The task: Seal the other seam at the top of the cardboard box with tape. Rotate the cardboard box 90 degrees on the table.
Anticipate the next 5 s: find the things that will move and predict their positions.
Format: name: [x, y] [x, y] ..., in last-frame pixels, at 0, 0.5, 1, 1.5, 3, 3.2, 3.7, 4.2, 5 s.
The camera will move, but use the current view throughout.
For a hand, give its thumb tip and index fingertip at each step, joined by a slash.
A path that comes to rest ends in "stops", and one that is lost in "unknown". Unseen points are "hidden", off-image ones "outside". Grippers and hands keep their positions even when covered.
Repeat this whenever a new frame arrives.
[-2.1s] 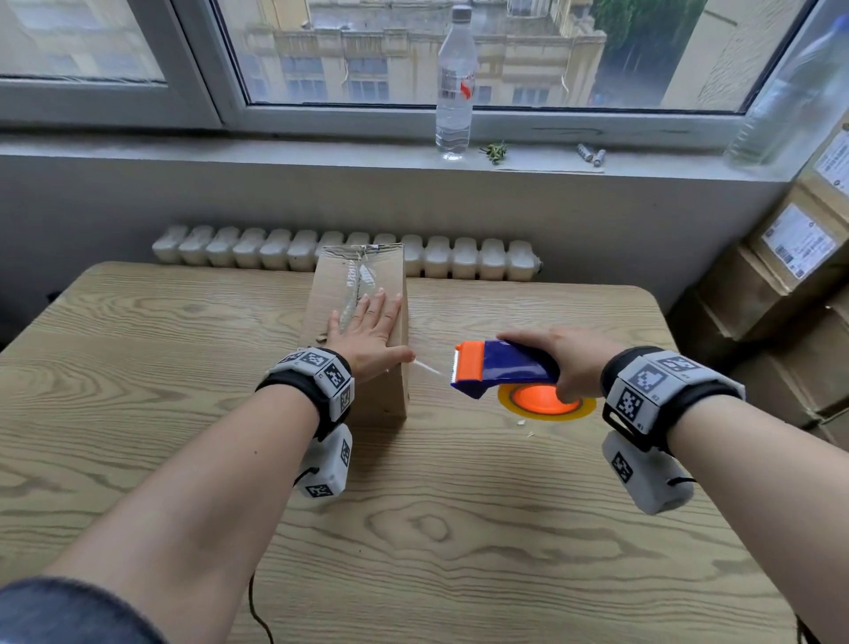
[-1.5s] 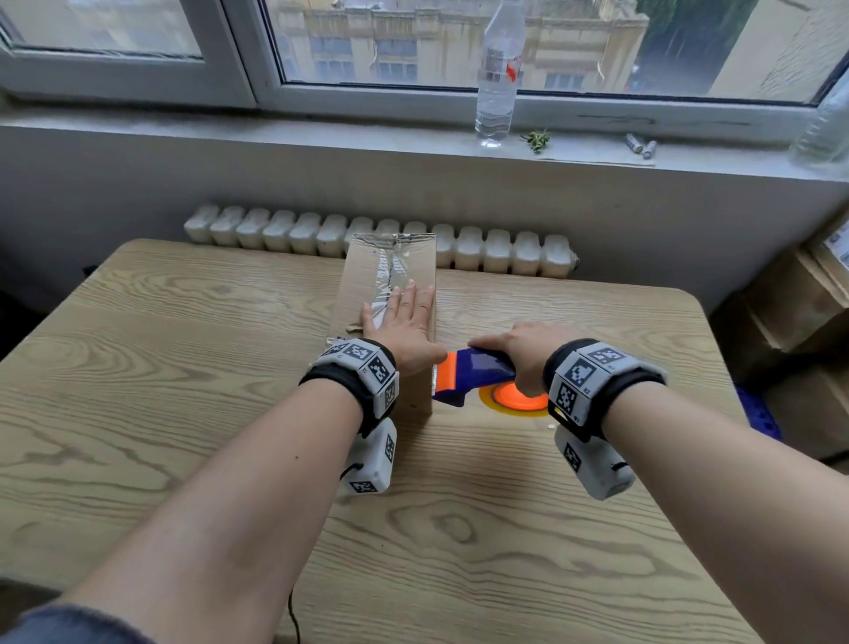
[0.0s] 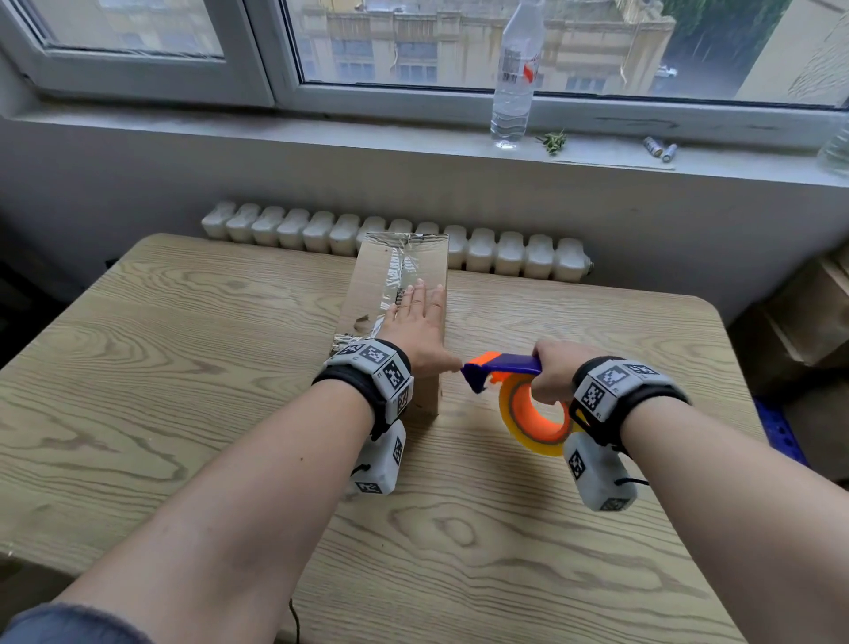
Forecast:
blue and orange tape dispenser with tape roll: [524, 396] [510, 413] [500, 414] stops
left hand: [459, 364]/[438, 284] [413, 313]/[403, 283] [371, 323]/[381, 301] [375, 334]/[385, 299] [321, 373]/[375, 307] [313, 361]/[380, 301] [337, 364]/[375, 290] [326, 362]/[374, 290] [370, 301]/[365, 259]
right hand: [542, 390]/[535, 374] [525, 378]/[516, 365] [411, 308]/[396, 281] [392, 345]/[395, 310] [437, 370]/[418, 321] [457, 361]/[413, 300] [428, 365]/[415, 311] [431, 356]/[419, 325] [444, 299]/[451, 256]

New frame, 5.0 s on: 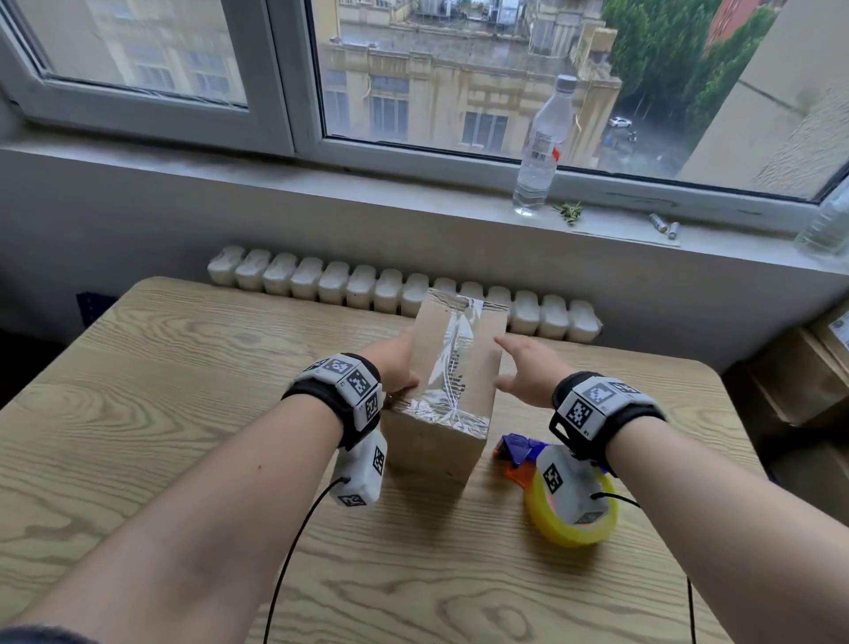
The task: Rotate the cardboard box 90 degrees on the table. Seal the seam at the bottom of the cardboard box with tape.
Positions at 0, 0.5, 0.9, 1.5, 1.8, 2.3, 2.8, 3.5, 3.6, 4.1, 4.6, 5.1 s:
brown cardboard box: [446, 385] [444, 379] [444, 384] [422, 398] [425, 413] [414, 409] stops
blue and orange tape dispenser with tape roll: [557, 494] [557, 494] [557, 494] [557, 494] [557, 494] [557, 494] [557, 494] [590, 465] [601, 456] [616, 408] [563, 404] [522, 416]
left hand: [419, 377]/[408, 329] [431, 365]/[419, 337] [411, 342]/[390, 338] [362, 366]/[302, 315] [405, 407]/[384, 347] [506, 384]/[499, 342] [552, 440]/[549, 415] [557, 414]/[532, 420] [563, 393]/[538, 407] [527, 336]/[529, 371] [471, 363]/[474, 357] [438, 362]/[433, 370]
right hand: [495, 377]/[497, 331] [450, 349]/[489, 290] [487, 322]/[508, 319] [465, 374]/[497, 383] [458, 418]/[472, 449] [550, 392]/[541, 389] [602, 461]/[592, 442] [596, 451]/[588, 425] [605, 442]/[593, 405] [634, 404]/[623, 372] [587, 395]/[577, 354] [550, 407]/[538, 359]

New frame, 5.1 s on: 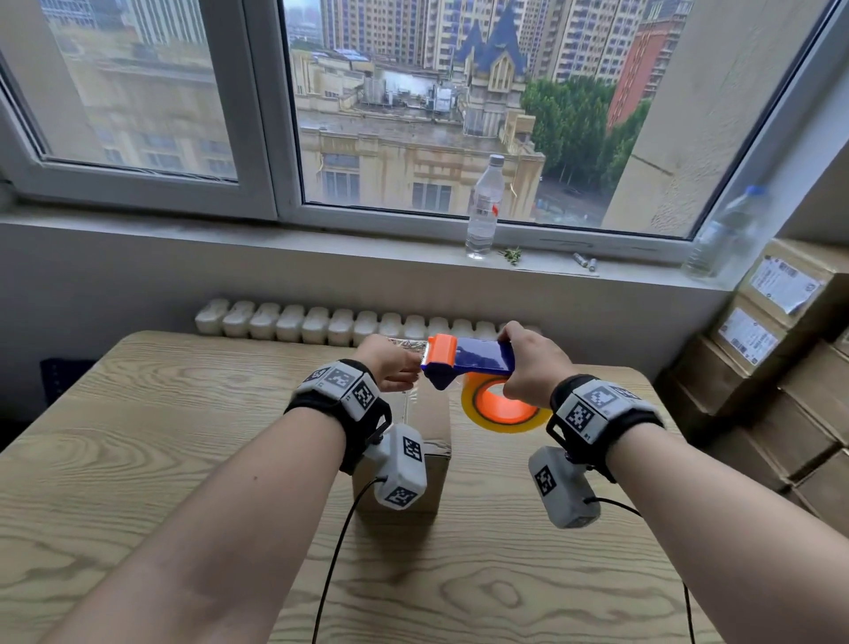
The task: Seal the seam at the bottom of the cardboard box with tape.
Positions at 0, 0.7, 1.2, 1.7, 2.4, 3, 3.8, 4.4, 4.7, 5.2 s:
blue and orange tape dispenser with tape roll: [491, 380] [443, 401] [453, 435] [463, 453] [452, 447] [448, 445] [457, 443] [526, 450] [521, 452] [515, 450]
left hand: [423, 361]/[421, 364] [357, 385]/[351, 388] [353, 412]/[341, 420] [341, 434]/[328, 445] [343, 436]/[310, 445] [348, 442]/[350, 467] [374, 436]/[354, 452] [382, 434]/[370, 457] [381, 437]/[359, 447] [432, 446]/[364, 390]
right hand: [511, 383]/[498, 349] [467, 406]/[425, 349] [460, 438]/[422, 377] [465, 456]/[420, 409] [452, 444]/[406, 406] [447, 441]/[400, 409] [463, 446]/[418, 398] [546, 460]/[481, 407] [545, 454]/[477, 411] [537, 454]/[474, 414]

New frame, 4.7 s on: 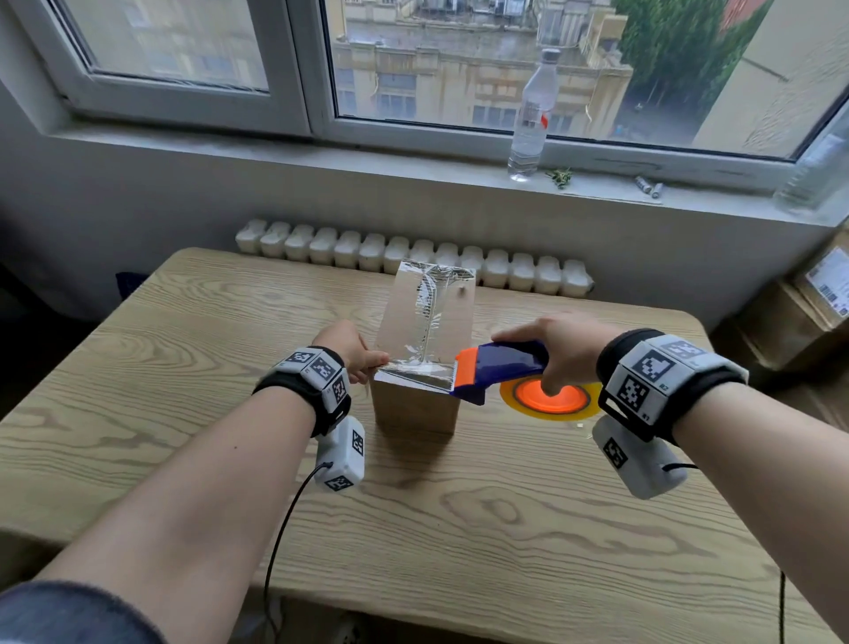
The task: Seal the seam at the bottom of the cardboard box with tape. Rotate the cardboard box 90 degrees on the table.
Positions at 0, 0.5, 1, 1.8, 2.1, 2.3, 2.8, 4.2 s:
blue and orange tape dispenser with tape roll: [528, 380] [522, 379] [531, 386] [554, 409] [531, 405] [532, 407] [536, 418] [504, 440]
left hand: [392, 356]/[372, 365] [442, 369]/[379, 311] [446, 365]/[388, 311] [450, 366]/[394, 315] [451, 367]/[394, 314] [452, 368]/[395, 314] [452, 366]/[395, 314] [406, 381]/[403, 323]
right hand: [553, 385]/[488, 337] [545, 383]/[485, 339] [557, 395]/[499, 338] [586, 413]/[532, 363] [556, 400]/[505, 361] [558, 396]/[506, 369] [554, 420]/[549, 400] [414, 381]/[442, 355]

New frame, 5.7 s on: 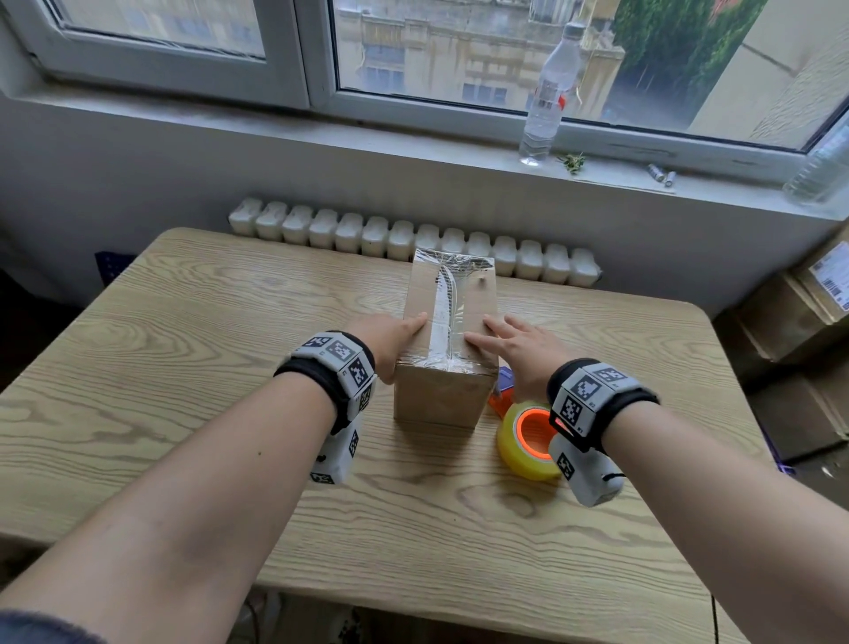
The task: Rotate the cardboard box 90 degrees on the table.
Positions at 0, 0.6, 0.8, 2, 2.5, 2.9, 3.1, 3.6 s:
brown cardboard box: [447, 337] [446, 335] [448, 334] [445, 317] [431, 300] [415, 272] [415, 259] [415, 267]
left hand: [386, 378]/[424, 308] [400, 387]/[422, 307] [408, 377]/[424, 307] [456, 308]/[446, 232] [388, 241]/[370, 238] [365, 246]/[349, 248] [371, 246]/[353, 245] [370, 251]/[353, 235]
right hand: [514, 385]/[465, 327] [482, 382]/[465, 334] [477, 386]/[466, 334] [484, 368]/[477, 334] [505, 297]/[508, 290] [466, 281]/[463, 261] [476, 269]/[484, 239] [473, 275]/[476, 243]

